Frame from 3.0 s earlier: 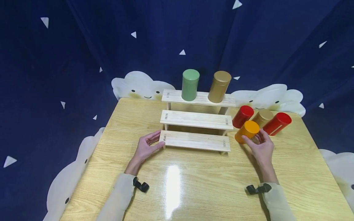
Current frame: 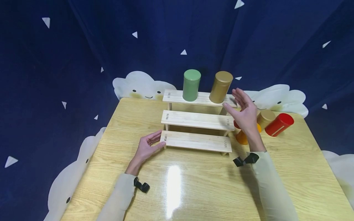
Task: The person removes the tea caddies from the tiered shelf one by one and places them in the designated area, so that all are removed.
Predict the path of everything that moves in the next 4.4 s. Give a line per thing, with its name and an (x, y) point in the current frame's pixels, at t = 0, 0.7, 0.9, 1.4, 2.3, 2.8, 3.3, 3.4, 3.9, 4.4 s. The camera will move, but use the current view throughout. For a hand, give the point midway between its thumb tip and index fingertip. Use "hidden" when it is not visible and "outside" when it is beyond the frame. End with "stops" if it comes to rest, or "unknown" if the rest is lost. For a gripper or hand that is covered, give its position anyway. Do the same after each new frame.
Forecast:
gold cylindrical tea caddy: (221, 87) (221, 87) (221, 87) (221, 87) (221, 87) (223, 88) (226, 90) (227, 89) (230, 90) (235, 93)
right hand: (231, 96) (226, 90) (225, 89) (222, 86) (221, 85) (223, 85) (227, 87) (228, 87) (231, 88) (236, 90)

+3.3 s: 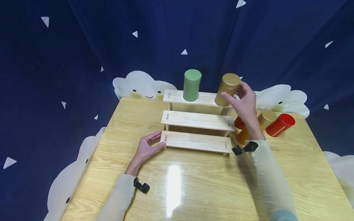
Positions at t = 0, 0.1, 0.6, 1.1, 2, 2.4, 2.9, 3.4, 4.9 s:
gold cylindrical tea caddy: (227, 90) (228, 90) (231, 90) (236, 93) (247, 100) (254, 104) (259, 109) (266, 112) (281, 120)
right hand: (228, 87) (229, 87) (232, 88) (237, 90) (248, 97) (255, 102) (260, 106) (268, 109) (282, 118)

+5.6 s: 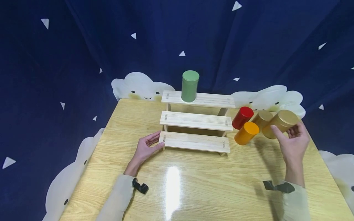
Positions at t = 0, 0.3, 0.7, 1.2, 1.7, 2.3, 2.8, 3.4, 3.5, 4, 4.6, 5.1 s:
gold cylindrical tea caddy: (280, 124) (278, 127) (275, 130) (271, 133) (268, 136) stops
right hand: (281, 121) (279, 126) (277, 129) (273, 131) (270, 134) (269, 134) (269, 134) (270, 133) (271, 133) (276, 131) (280, 127) (277, 127)

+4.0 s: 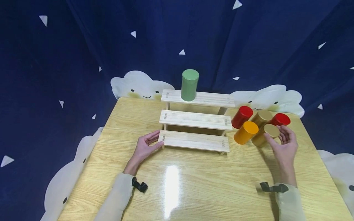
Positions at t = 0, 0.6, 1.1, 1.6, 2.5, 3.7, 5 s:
right hand: (275, 130) (279, 127) (276, 127) (265, 125) (241, 119) (225, 106) (211, 97)

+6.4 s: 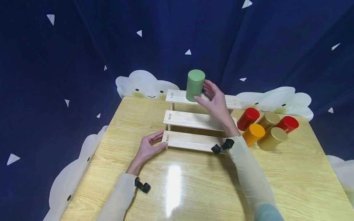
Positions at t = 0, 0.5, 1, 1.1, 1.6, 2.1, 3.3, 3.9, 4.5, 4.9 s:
green cylindrical tea caddy: (195, 85) (195, 86) (195, 86) (195, 85) (195, 85) (198, 85) (209, 92) (212, 98) (224, 103) (230, 108)
right hand: (201, 89) (198, 87) (195, 87) (194, 87) (194, 86) (197, 86) (208, 91) (212, 94) (225, 99) (231, 104)

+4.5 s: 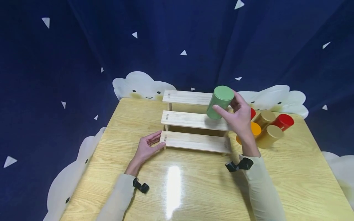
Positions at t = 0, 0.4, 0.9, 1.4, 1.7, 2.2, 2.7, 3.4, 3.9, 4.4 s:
green cylindrical tea caddy: (220, 103) (226, 107) (234, 111) (243, 115) (248, 118) (253, 121) (259, 124) (267, 129) (273, 133) (277, 136)
right hand: (221, 98) (226, 103) (236, 107) (244, 111) (249, 114) (254, 117) (261, 120) (269, 125) (275, 129) (280, 134)

